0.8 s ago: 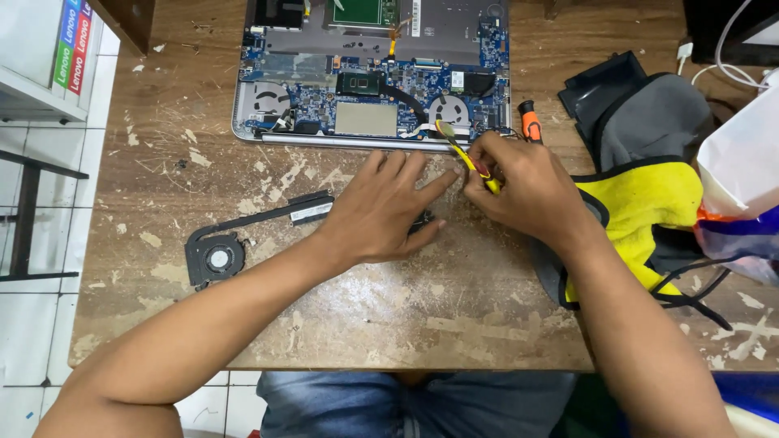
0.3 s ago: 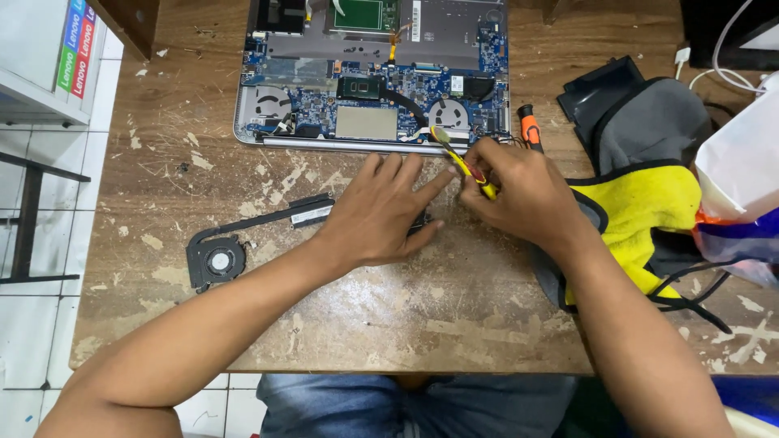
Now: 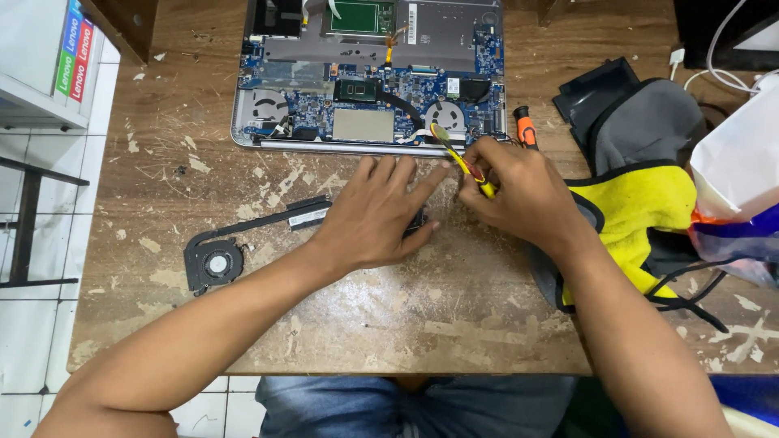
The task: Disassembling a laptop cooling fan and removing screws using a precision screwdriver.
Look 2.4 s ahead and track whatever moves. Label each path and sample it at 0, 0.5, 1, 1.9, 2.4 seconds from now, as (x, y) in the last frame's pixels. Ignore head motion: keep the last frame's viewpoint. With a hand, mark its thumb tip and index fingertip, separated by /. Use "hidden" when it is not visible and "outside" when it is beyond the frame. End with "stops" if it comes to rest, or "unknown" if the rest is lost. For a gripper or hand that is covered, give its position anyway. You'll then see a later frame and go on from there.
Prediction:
yellow toothbrush: (463, 162) (463, 160) (459, 172) (448, 213) (434, 217)
left hand: (436, 224)/(441, 170) (426, 217)/(421, 167) (419, 240)/(409, 193) (403, 251)/(409, 198) (401, 252)/(405, 202)
right hand: (469, 180)/(471, 168) (470, 176)/(470, 166) (465, 179)/(455, 171) (452, 222)/(455, 216) (437, 222)/(440, 218)

